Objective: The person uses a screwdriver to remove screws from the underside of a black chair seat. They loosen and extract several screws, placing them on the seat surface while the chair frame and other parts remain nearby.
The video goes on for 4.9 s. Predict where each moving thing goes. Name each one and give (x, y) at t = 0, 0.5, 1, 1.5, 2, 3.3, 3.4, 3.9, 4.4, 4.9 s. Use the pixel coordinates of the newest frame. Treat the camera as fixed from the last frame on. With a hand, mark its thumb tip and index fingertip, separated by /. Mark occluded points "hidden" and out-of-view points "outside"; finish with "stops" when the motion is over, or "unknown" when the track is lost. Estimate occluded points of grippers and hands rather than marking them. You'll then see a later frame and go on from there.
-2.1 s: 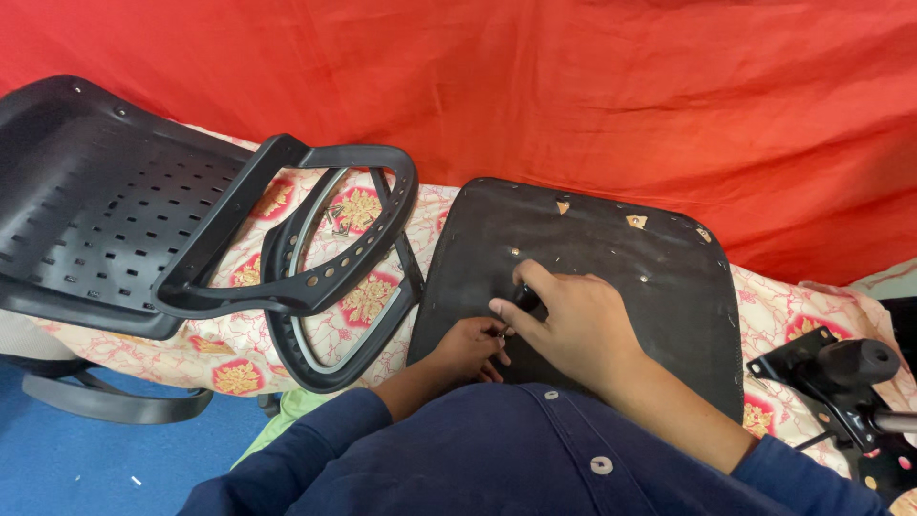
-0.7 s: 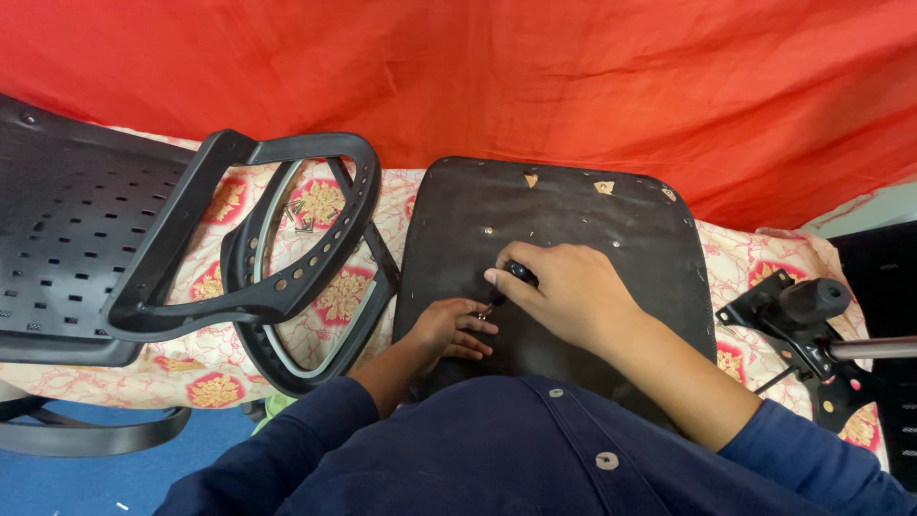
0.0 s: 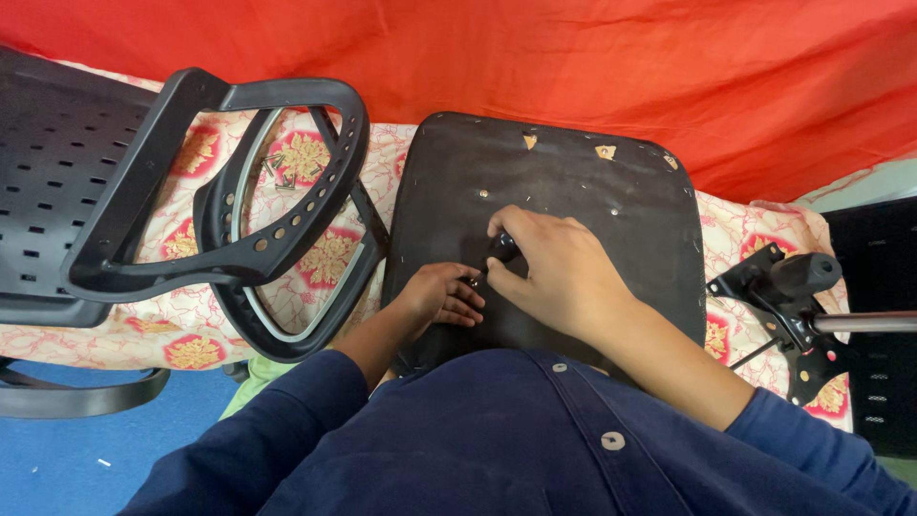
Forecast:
black-handled screwdriver: (499, 254) (505, 267) (510, 271) (503, 261) (505, 261) (509, 264) (518, 261) (678, 233) (673, 242) (667, 240)
left hand: (458, 264)/(478, 276) (460, 265)/(477, 275) (459, 266)/(479, 274) (456, 266)/(477, 274) (458, 268)/(476, 275) (481, 290)/(472, 284) (483, 286)/(468, 285) (476, 291)/(472, 282) (480, 295)/(479, 277) (486, 293)/(473, 275)
right hand: (488, 261)/(498, 228) (491, 271)/(509, 257) (492, 280)/(526, 257) (490, 273)/(505, 252) (493, 269)/(512, 256) (507, 267)/(514, 246) (531, 260)/(540, 238) (680, 227)/(721, 197) (680, 234)/(708, 218) (670, 231)/(699, 211)

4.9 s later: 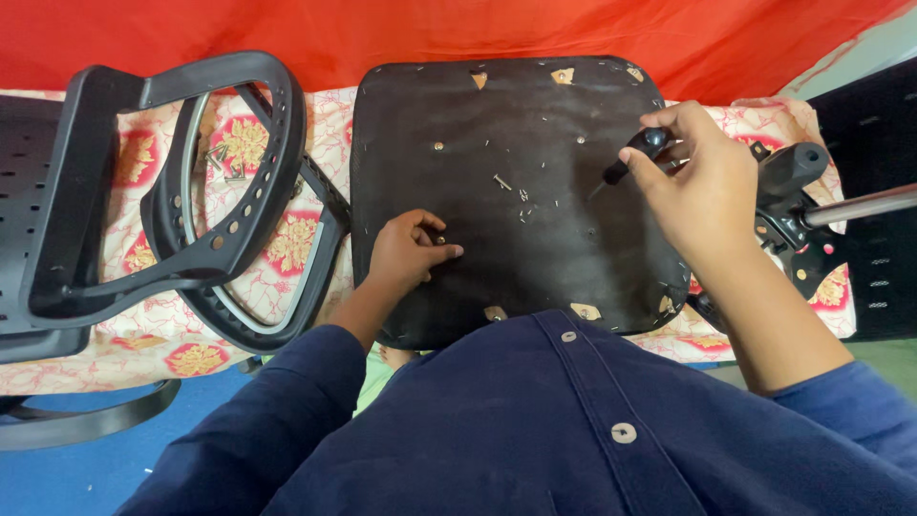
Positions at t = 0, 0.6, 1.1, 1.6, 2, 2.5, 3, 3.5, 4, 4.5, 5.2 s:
right hand: (626, 155)/(654, 127) (632, 157)/(657, 131) (633, 150)/(663, 122) (635, 150)/(666, 119) (627, 154)/(655, 127) (627, 153)/(657, 130) (625, 152)/(659, 130) (623, 152)/(658, 131) (631, 151)/(656, 167) (638, 141)/(656, 161) (644, 139)/(660, 161)

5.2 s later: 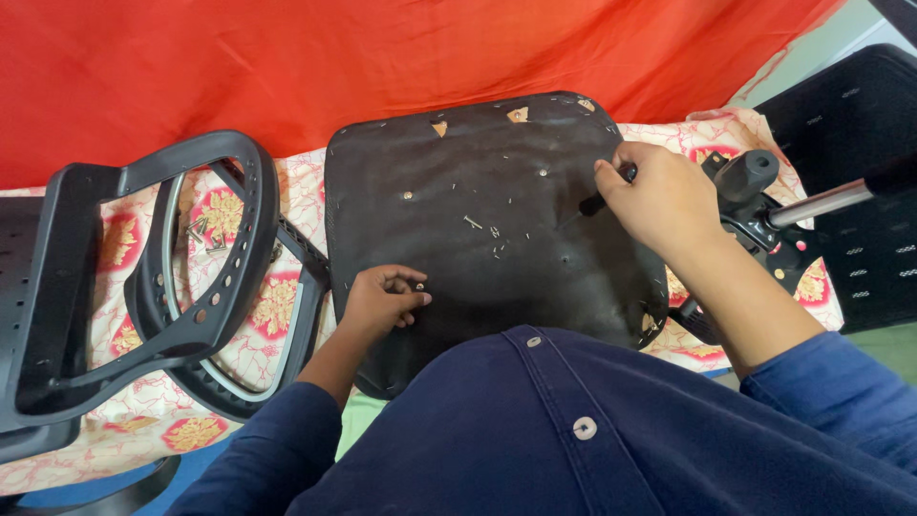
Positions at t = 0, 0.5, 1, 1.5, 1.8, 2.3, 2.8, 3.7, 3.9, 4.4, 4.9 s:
black-handled screwdriver: (598, 201) (596, 200) (595, 197) (594, 203) (595, 207) (595, 213) (597, 215) (612, 233) (639, 259) (719, 329) (706, 321)
silver screw: (420, 287) (420, 286) (417, 281) (414, 281) (416, 282) (426, 276) (475, 251) (474, 242) stops
left hand: (428, 296)/(422, 282) (430, 295)/(422, 275) (431, 287)/(416, 286) (430, 286)/(413, 288) (430, 283)/(410, 289) (434, 271)/(430, 273) (472, 249)/(471, 237) (452, 307)/(421, 261) stops
right hand: (599, 169)/(618, 187) (598, 167)/(617, 185) (599, 166)/(617, 186) (597, 171)/(617, 189) (597, 174)/(617, 190) (593, 181)/(618, 196) (600, 189)/(623, 202) (629, 213)/(644, 226) (662, 235)/(672, 246) (739, 295)/(754, 312) (709, 312)/(743, 300)

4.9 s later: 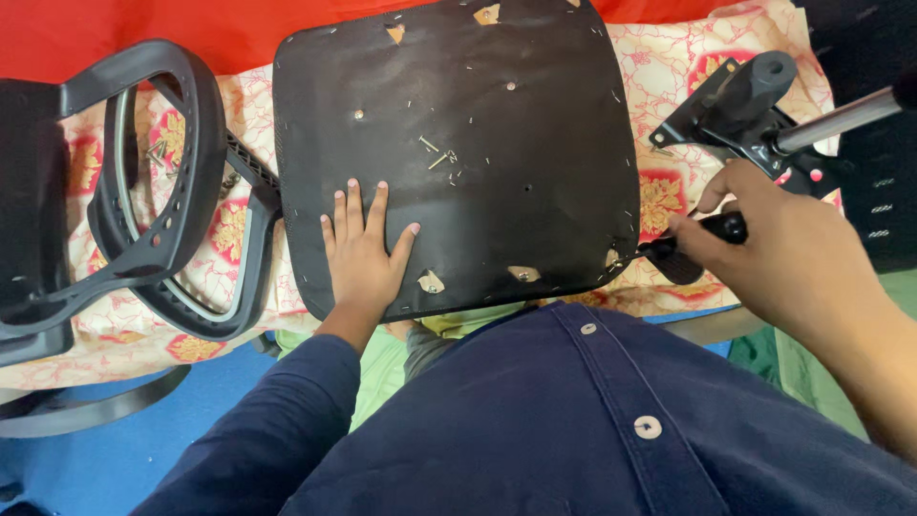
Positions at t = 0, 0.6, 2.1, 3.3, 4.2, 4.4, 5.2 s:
black-handled screwdriver: (679, 242) (624, 249) (653, 232) (651, 239) (648, 232) (645, 233) (653, 226)
right hand: (683, 232)/(723, 217) (661, 233)/(669, 271) (682, 238)/(682, 208) (663, 226)/(635, 231) (649, 247)/(681, 203) (631, 238)/(667, 216) (653, 227)/(682, 199)

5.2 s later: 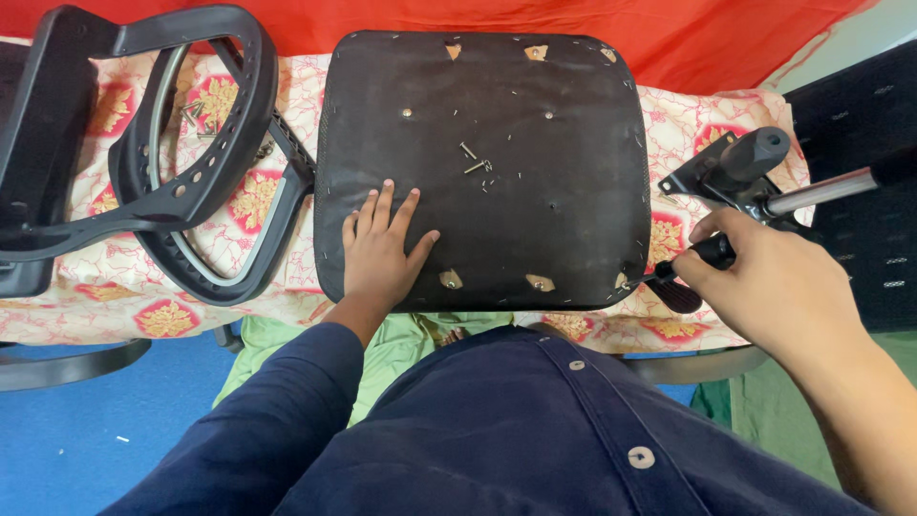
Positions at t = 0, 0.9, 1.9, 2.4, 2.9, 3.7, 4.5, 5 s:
left hand: (435, 236)/(414, 190) (432, 233)/(411, 188) (432, 233)/(411, 189) (432, 232)/(412, 188) (432, 233)/(411, 188) (431, 232)/(409, 187) (431, 231)/(408, 186) (448, 255)/(405, 188)
right hand: (681, 265)/(708, 246) (680, 273)/(713, 249) (675, 274)/(705, 246) (683, 258)/(720, 225) (697, 225)/(689, 219) (714, 240)/(698, 232) (721, 229)/(687, 227) (748, 216)/(714, 215)

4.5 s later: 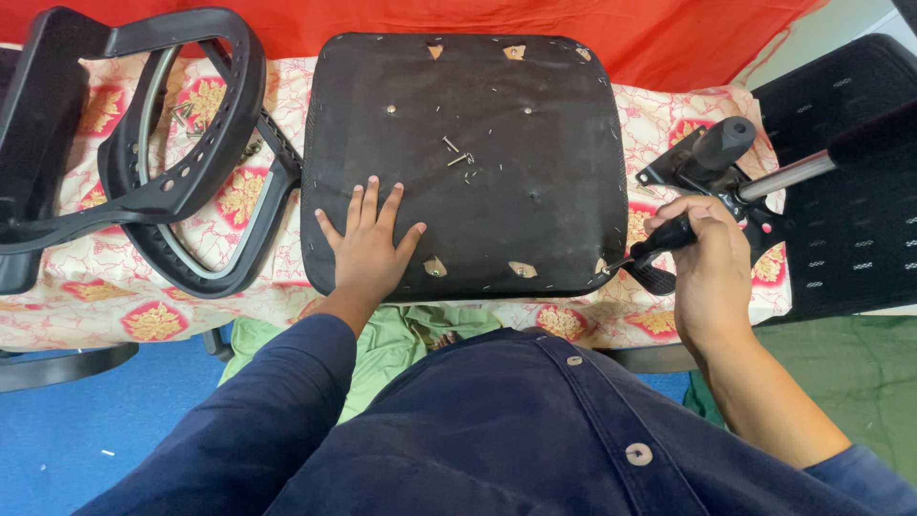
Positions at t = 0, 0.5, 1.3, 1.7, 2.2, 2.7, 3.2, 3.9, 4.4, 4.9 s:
black-handled screwdriver: (652, 245) (660, 242) (651, 244) (661, 239) (672, 241) (674, 244) (662, 238) (666, 239) (668, 245) (660, 245)
left hand: (421, 230)/(397, 186) (438, 252)/(394, 188) (409, 271)/(365, 192) (410, 268)/(364, 188) (412, 265)/(367, 188) (413, 262)/(366, 188) (411, 264)/(365, 188) stops
right hand: (701, 215)/(669, 215) (725, 202)/(694, 202) (680, 206)/(677, 209) (711, 200)/(672, 206) (738, 197)/(700, 202) (758, 192)/(727, 209) (697, 201)/(693, 199) (730, 217)/(692, 202) (744, 221)/(718, 200) (710, 213)/(701, 214)

